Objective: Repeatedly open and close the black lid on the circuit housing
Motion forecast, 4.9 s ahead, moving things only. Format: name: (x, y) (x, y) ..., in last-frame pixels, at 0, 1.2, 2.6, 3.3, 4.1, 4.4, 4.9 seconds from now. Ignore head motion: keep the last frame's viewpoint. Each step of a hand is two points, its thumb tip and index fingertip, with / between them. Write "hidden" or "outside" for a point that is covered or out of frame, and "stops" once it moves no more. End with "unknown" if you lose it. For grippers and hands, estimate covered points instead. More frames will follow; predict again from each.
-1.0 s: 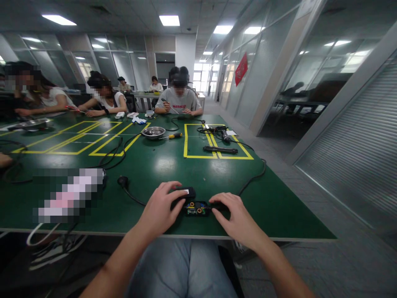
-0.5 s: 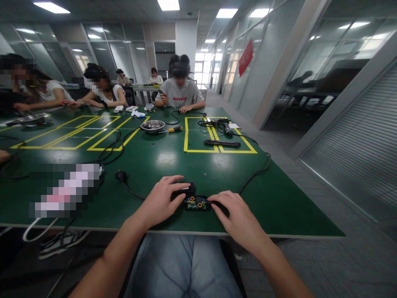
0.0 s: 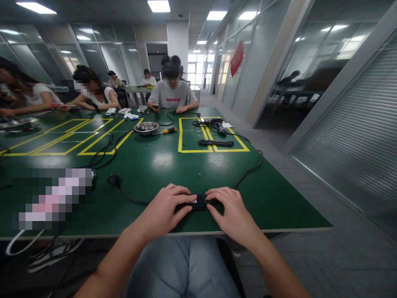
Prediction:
black lid with white label: (194, 200) (179, 187) (192, 204) (178, 184) (177, 187) (177, 187) (186, 193)
left hand: (191, 208)/(201, 201) (179, 211)/(182, 199) (187, 211)/(198, 201) (176, 189)/(179, 179) (178, 207)/(180, 201) (174, 202)/(175, 207) (183, 199)/(191, 189)
right hand: (210, 204)/(205, 203) (201, 209)/(194, 196) (205, 204)/(203, 205) (206, 203)/(204, 203) (199, 208)/(196, 199) (205, 201)/(204, 207) (207, 205)/(204, 204)

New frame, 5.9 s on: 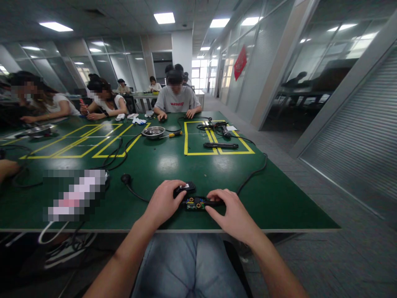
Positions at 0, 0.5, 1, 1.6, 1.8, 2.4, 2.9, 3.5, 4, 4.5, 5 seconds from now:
black lid with white label: (185, 188) (185, 189) (185, 189) (186, 189) (189, 188) (197, 203) (186, 189) (186, 188) (186, 188) (195, 198) (198, 204)
left hand: (183, 191)/(186, 187) (187, 210)/(188, 201) (178, 205)/(180, 210) (182, 191)/(189, 187) (187, 194)/(194, 186) (192, 210)/(201, 202) (179, 193)/(185, 190) (184, 211)/(186, 198) (176, 202)/(179, 207) (193, 204)/(200, 196) (194, 211)/(202, 202)

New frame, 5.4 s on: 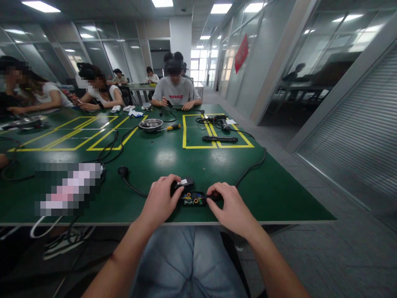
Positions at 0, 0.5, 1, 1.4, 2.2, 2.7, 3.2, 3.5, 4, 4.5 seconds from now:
black lid with white label: (184, 184) (179, 184) (179, 184) (180, 184) (176, 185) (172, 190) (194, 199) (195, 198) (184, 182) (184, 183)
left hand: (179, 187)/(181, 183) (184, 204)/(185, 195) (176, 197)/(177, 203) (180, 189)/(184, 182) (175, 176)/(178, 178) (172, 195)/(178, 185) (193, 207)/(200, 194) (194, 205)/(200, 195) (183, 184)/(183, 183) (187, 207)/(187, 196)
right hand: (210, 199)/(208, 199) (201, 206)/(198, 196) (208, 197)/(207, 200) (210, 198)/(208, 200) (210, 199)/(209, 201) (210, 199)/(208, 200) (209, 199)/(208, 200) (210, 200)/(207, 200) (200, 204)/(199, 195) (200, 207)/(197, 195)

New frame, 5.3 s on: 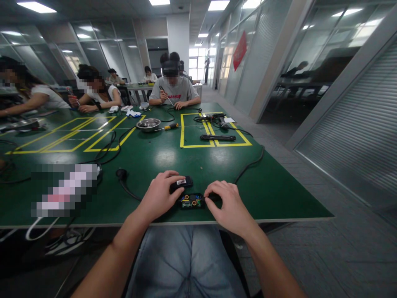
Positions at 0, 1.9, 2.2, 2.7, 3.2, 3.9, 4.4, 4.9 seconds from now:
black lid with white label: (182, 182) (179, 177) (177, 177) (177, 177) (177, 177) (185, 183) (191, 196) (175, 181)
left hand: (180, 187)/(185, 181) (178, 178)/(180, 176) (179, 192)/(182, 189) (184, 208)/(187, 194) (174, 200)/(176, 200) (184, 185)/(189, 177) (189, 198)/(196, 192) (183, 201)/(183, 195)
right hand: (208, 198)/(206, 200) (197, 233)/(193, 210) (205, 196)/(203, 187) (201, 206)/(197, 195) (208, 198)/(205, 198) (211, 200)/(207, 201) (209, 200)/(207, 201) (199, 207)/(198, 196)

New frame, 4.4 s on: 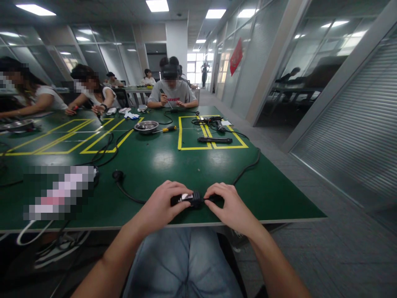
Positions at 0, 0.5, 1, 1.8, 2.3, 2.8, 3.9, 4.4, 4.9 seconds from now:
black lid with white label: (189, 198) (174, 183) (174, 183) (178, 183) (190, 200) (180, 184) (180, 184) (180, 184) (192, 197)
left hand: (187, 201)/(194, 194) (181, 204)/(181, 197) (180, 207)/(180, 197) (178, 188)/(183, 180) (186, 203)/(194, 196) (177, 202)/(179, 195) (171, 202)/(173, 207) (173, 190)/(180, 185) (186, 206)/(196, 199)
right hand: (207, 202)/(205, 203) (198, 209)/(196, 198) (200, 208)/(196, 194) (207, 202)/(205, 202) (205, 201)/(203, 201) (198, 207)/(195, 196) (205, 200)/(203, 202) stops

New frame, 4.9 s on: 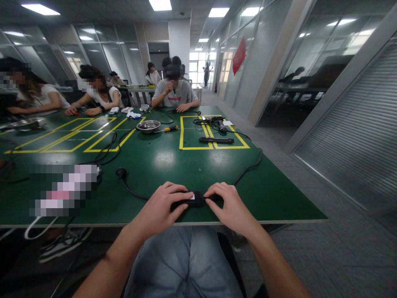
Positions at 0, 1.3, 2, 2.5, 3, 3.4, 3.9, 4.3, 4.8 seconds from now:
black lid with white label: (192, 197) (183, 185) (183, 185) (183, 185) (182, 186) (190, 192) (191, 197) (180, 183) (179, 185)
left hand: (186, 206)/(196, 199) (176, 204)/(179, 196) (174, 201)/(179, 202) (174, 203)/(177, 203) (178, 187)/(182, 182) (188, 197)/(194, 187) (188, 203)/(194, 195) (177, 186)/(179, 183) (184, 205)/(187, 198)
right hand: (208, 200)/(204, 200) (202, 201)/(197, 192) (205, 197)/(203, 201) (204, 199)/(202, 202) (207, 199)/(203, 200) (206, 197)/(203, 198) (205, 196)/(202, 198) (205, 196)/(202, 197) (200, 204)/(195, 194)

